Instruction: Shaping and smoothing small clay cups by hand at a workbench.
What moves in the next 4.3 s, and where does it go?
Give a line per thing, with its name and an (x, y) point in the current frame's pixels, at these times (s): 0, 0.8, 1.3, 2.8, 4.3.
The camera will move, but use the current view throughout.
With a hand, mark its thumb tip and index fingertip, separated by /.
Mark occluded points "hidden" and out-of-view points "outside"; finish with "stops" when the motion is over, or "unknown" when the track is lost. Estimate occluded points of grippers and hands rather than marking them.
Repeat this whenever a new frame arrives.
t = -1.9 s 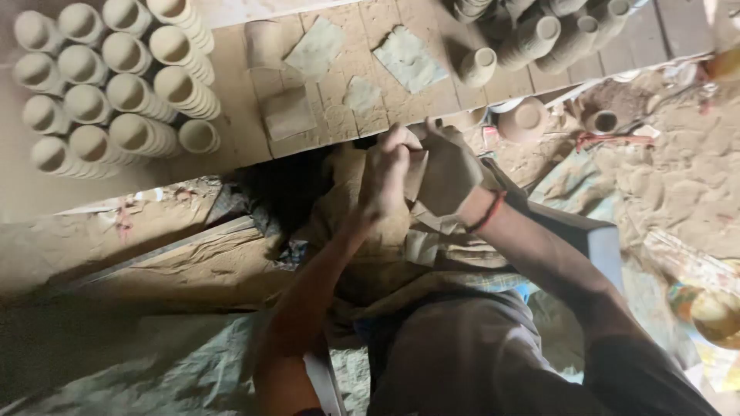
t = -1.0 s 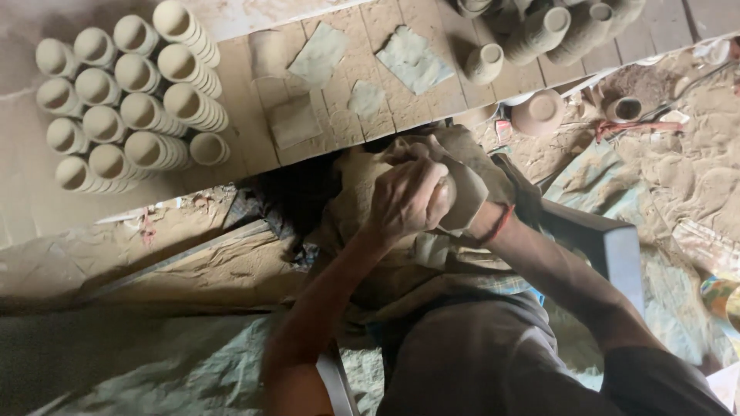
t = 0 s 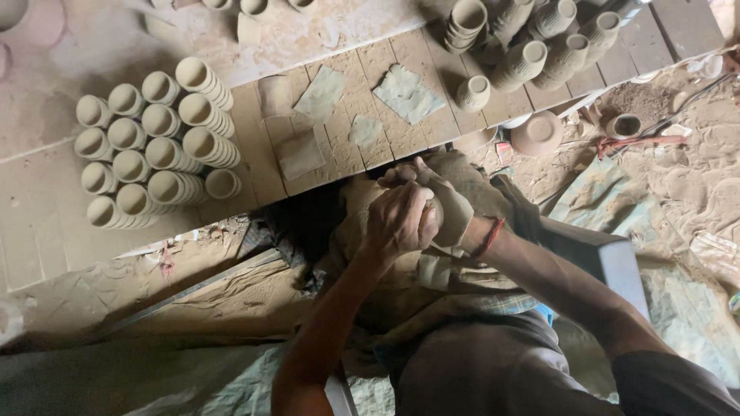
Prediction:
small clay cup: (431, 214) (429, 219) (442, 209) (421, 203) (404, 194)
rounded grey sandpaper sheet: (454, 214) (449, 218) (464, 214) hidden (443, 188)
left hand: (432, 206)/(427, 196) (431, 208)/(425, 201) (445, 195)/(438, 193) (424, 180)/(430, 171) (388, 170)/(401, 170)
right hand: (413, 174)/(390, 184) (414, 171)/(391, 183) (436, 163)/(411, 173) (417, 237)/(406, 211) (432, 136)/(419, 154)

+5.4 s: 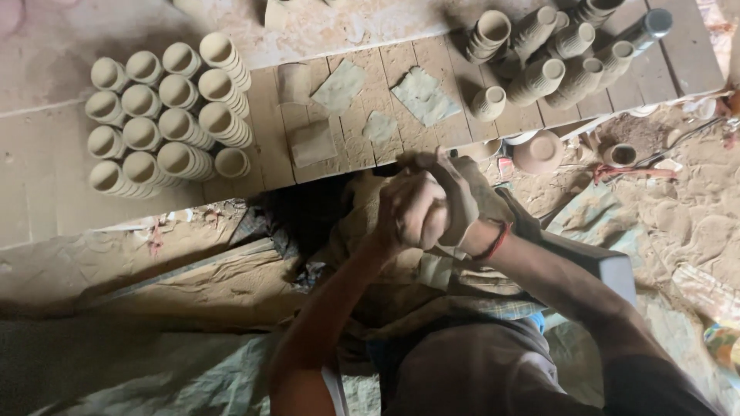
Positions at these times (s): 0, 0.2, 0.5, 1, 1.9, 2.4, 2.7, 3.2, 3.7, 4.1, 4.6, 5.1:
small clay cup: (432, 210) (427, 196) (432, 195) (427, 192) (413, 197) (410, 202) (408, 206) (410, 198) (408, 199) (406, 200) (401, 194) (398, 189)
rounded grey sandpaper sheet: (458, 202) (437, 206) (436, 205) (435, 203) (422, 221) (415, 229) (424, 218) (419, 218) (409, 232) (411, 226) (412, 223) (448, 169)
left hand: (431, 193)/(430, 188) (426, 188)/(432, 179) (436, 188)/(439, 176) (429, 181)/(435, 178) (413, 179)/(426, 181) (395, 178)/(422, 180) (401, 182)/(420, 176) (405, 179)/(420, 183) (406, 179)/(425, 177) (410, 172)/(427, 167) (411, 177)/(423, 172) (382, 173)/(408, 169)
right hand: (426, 168)/(399, 169) (439, 165)/(420, 159) (444, 193)/(432, 181) (452, 162)/(421, 150) (429, 184)/(416, 167) (406, 185)/(401, 161) (422, 172)/(411, 151) (423, 173)/(408, 147) (397, 206)/(398, 191) (420, 179)/(409, 171) (419, 183)/(407, 155) (455, 120)/(423, 119)

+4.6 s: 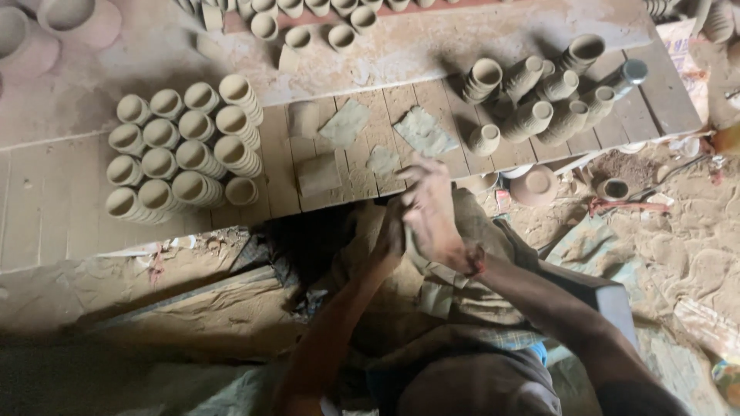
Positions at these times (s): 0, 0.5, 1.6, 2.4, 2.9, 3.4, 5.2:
rounded grey sandpaper sheet: (414, 243) (448, 193) hidden (423, 225) (439, 215) (463, 199) hidden
left hand: (413, 202)/(424, 197) (385, 197)/(410, 194) (431, 202)/(421, 202) (414, 206)/(432, 199) (421, 205)/(431, 196) (399, 200)/(417, 201) (491, 183)/(502, 175)
right hand: (421, 204)/(411, 179) (455, 149)/(425, 147) (402, 278)/(386, 249) (429, 178)/(396, 179) (434, 160)/(395, 166) (448, 156)/(436, 170) (425, 206)/(412, 204)

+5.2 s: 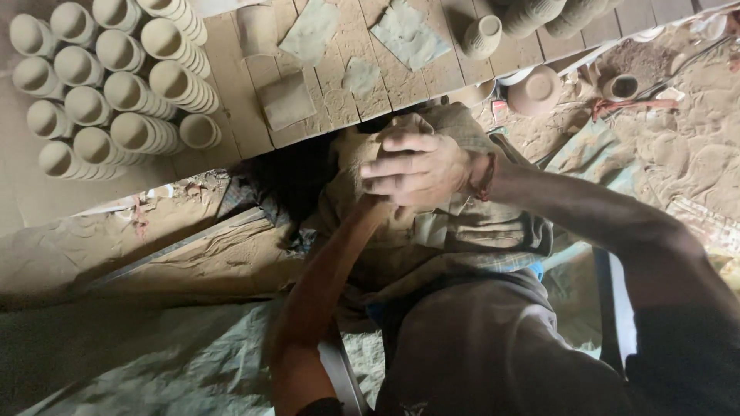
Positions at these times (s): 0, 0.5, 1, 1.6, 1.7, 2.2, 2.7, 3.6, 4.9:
small clay cup: hidden (395, 162) (389, 156) (399, 161) (412, 161) (415, 162) (414, 173) (391, 145) (387, 142)
rounded grey sandpaper sheet: hidden (460, 123) (445, 142) (447, 151) (441, 156) (436, 162) (438, 164) (441, 130) (434, 138)
left hand: (491, 104)/(504, 91) (384, 143)/(407, 140) (368, 131)/(389, 130) (387, 143)/(399, 138) (403, 147)/(405, 141) (405, 140)/(407, 125) (397, 153)/(407, 136) (368, 125)/(387, 125) (347, 126)/(367, 119)
right hand: (411, 139)/(394, 140) (434, 100)/(426, 91) (429, 108)/(432, 85) (435, 95)/(416, 114) (424, 99)/(405, 116) (434, 98)/(398, 106) (426, 116)/(390, 103) (447, 67)/(403, 76) (450, 157)/(435, 131)

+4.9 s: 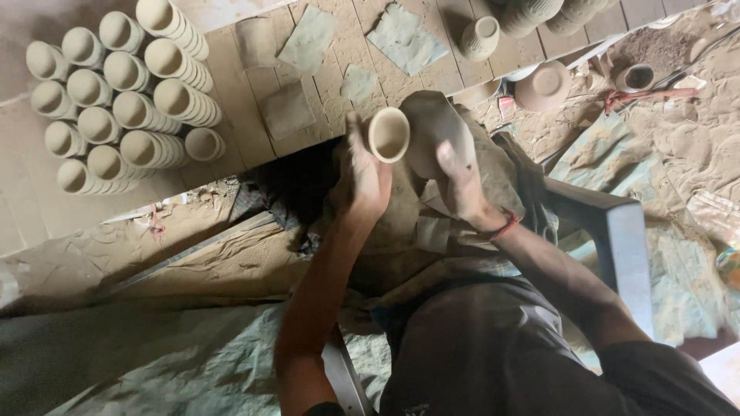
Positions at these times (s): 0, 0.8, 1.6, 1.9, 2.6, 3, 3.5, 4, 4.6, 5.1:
small clay cup: (388, 135) (380, 147) (374, 143) (383, 153) (370, 131) (374, 135) (384, 143) (417, 133) (427, 123) (414, 116)
rounded grey sandpaper sheet: (435, 131) (395, 116) (398, 131) (390, 104) (408, 128) (423, 127) (430, 130) (441, 125) (440, 120) (434, 124)
left hand: (345, 121)/(368, 112) (371, 123)/(395, 123) (359, 125)/(384, 116) (348, 130)/(366, 109) (366, 117)/(357, 108) (343, 110)/(368, 109) (345, 125)/(384, 112) (417, 144)/(403, 106) (434, 134)/(421, 98) (420, 119)/(404, 94)
right hand: (451, 151)/(436, 122) (390, 182)/(387, 116) (383, 198)/(378, 132) (380, 165)/(370, 113) (431, 118)/(403, 102) (454, 115)/(424, 106) (462, 119)/(429, 112) (469, 112)/(426, 106) (471, 108)/(423, 103) (461, 117)/(417, 101)

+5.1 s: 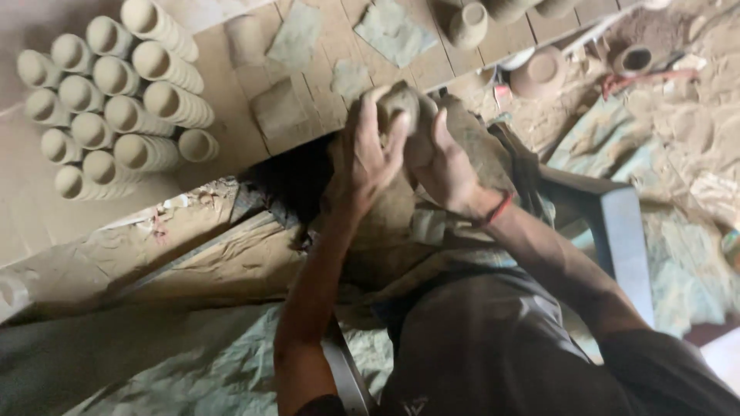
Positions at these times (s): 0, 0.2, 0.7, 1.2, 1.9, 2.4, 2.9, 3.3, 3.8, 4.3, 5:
small clay cup: (399, 113) (400, 128) (357, 136) (364, 153) (378, 144) (344, 134) (322, 131) (332, 132) (347, 147) (354, 145) (363, 146)
rounded grey sandpaper sheet: (417, 120) (408, 97) (372, 122) (372, 127) (408, 120) (427, 102) (388, 180) (376, 230) stops
small square sandpaper piece: (428, 226) (428, 226) (428, 226) (428, 226) (428, 226) (428, 226) (428, 226) (427, 223) (425, 219) (425, 205) (368, 149)
left hand: (405, 117)/(388, 92) (398, 123)/(392, 105) (335, 157)/(342, 113) (334, 144)/(341, 118) (357, 111)/(369, 114) (312, 105)/(341, 113) (295, 106)/(333, 113) (306, 104)/(340, 111) (324, 106)/(354, 117) (331, 107)/(361, 115) (338, 111)/(371, 120)
right hand: (445, 112)/(402, 98) (430, 126)/(409, 74) (366, 184)/(356, 119) (359, 182)/(353, 124) (432, 100)/(401, 89) (455, 90)/(438, 84) (403, 176)/(386, 154) (377, 229)/(378, 182) (415, 232)/(406, 201) (428, 202)/(425, 186) (385, 177)/(370, 165)

